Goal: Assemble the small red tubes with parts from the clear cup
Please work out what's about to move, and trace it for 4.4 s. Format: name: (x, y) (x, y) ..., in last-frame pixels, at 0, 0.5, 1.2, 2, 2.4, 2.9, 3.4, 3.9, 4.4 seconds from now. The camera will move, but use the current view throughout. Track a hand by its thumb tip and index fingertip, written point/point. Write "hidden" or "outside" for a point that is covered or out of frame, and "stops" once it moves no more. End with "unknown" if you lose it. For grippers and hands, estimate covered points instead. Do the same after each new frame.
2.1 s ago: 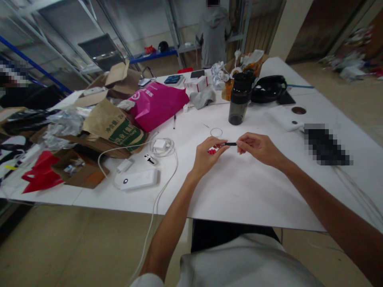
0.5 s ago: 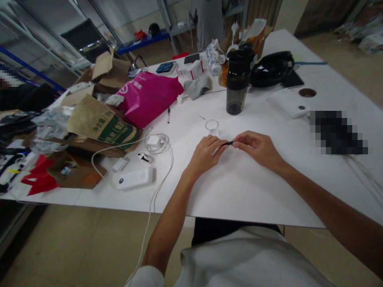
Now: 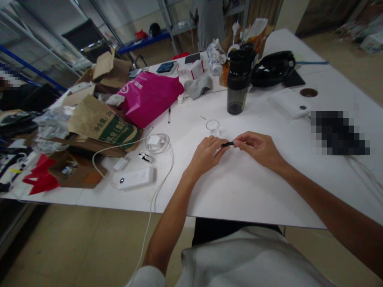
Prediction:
small black tube: (227, 144) (228, 144) (217, 131) (203, 125) (218, 134) (222, 149) (219, 149) stops
small metal screw: hidden (235, 143) (241, 135) (256, 124) (260, 121) (271, 122) (266, 137) stops
left hand: (230, 148)/(229, 144) (229, 148)/(230, 143) (220, 136)/(218, 133) (210, 135)/(202, 116) (222, 146)/(219, 126) (226, 159)/(226, 147) (224, 159)/(223, 148) (223, 157)/(221, 146) (223, 159)/(220, 145)
right hand: (233, 143)/(235, 143) (233, 145)/(236, 141) (241, 133)/(246, 131) (255, 122)/(262, 121) (264, 115)/(268, 116) (270, 123)/(271, 123) (269, 138)/(267, 137) stops

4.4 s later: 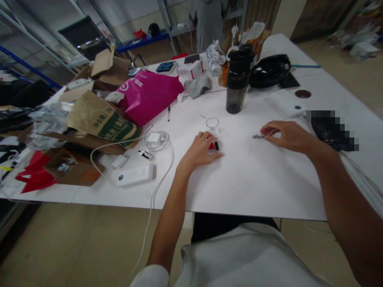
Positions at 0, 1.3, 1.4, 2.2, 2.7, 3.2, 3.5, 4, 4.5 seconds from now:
small black tube: (217, 146) (217, 146) (217, 146) (221, 150) (221, 150) (221, 150) (221, 149) (223, 149) (225, 149)
left hand: (222, 156)/(219, 142) (214, 155)/(214, 142) (214, 155)/(214, 142) (215, 161)/(215, 150) (215, 162)/(213, 150) stops
right hand: (265, 138)/(261, 135) (220, 160)/(217, 145) (218, 159)/(215, 144) (220, 161)/(216, 150) (220, 161)/(216, 149) (220, 162)/(215, 147) (220, 161)/(215, 148) (220, 159)/(215, 150) (224, 159)/(220, 144)

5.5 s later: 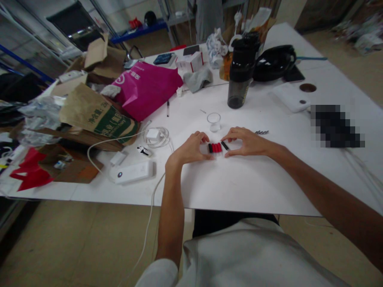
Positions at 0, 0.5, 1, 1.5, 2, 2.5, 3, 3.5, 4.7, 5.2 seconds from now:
left hand: (214, 160)/(209, 144) (213, 159)/(209, 145) (214, 156)/(209, 144) (189, 126)/(191, 125) (186, 132)/(191, 129) (194, 129)/(194, 129) (194, 127)/(194, 127) (193, 125)/(193, 125) (197, 128)/(196, 126) (198, 128)/(197, 126)
right hand: (224, 158)/(220, 143) (220, 160)/(222, 145) (220, 159)/(220, 143) (275, 108)/(278, 106) (272, 116)/(276, 115) (260, 136)/(264, 124) (259, 134)/(263, 124) stops

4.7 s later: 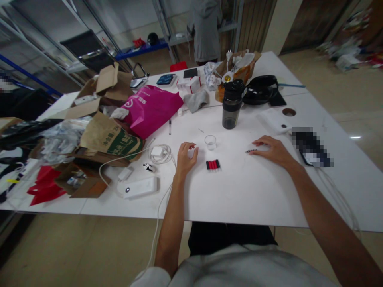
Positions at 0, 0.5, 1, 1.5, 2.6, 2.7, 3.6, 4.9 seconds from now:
left hand: (197, 148)/(196, 147) (197, 148)/(197, 147) (197, 148)/(197, 147) (197, 148)/(196, 147) (183, 147)/(180, 145) (183, 147)/(180, 145) (180, 143)/(179, 145) (182, 143)/(179, 145)

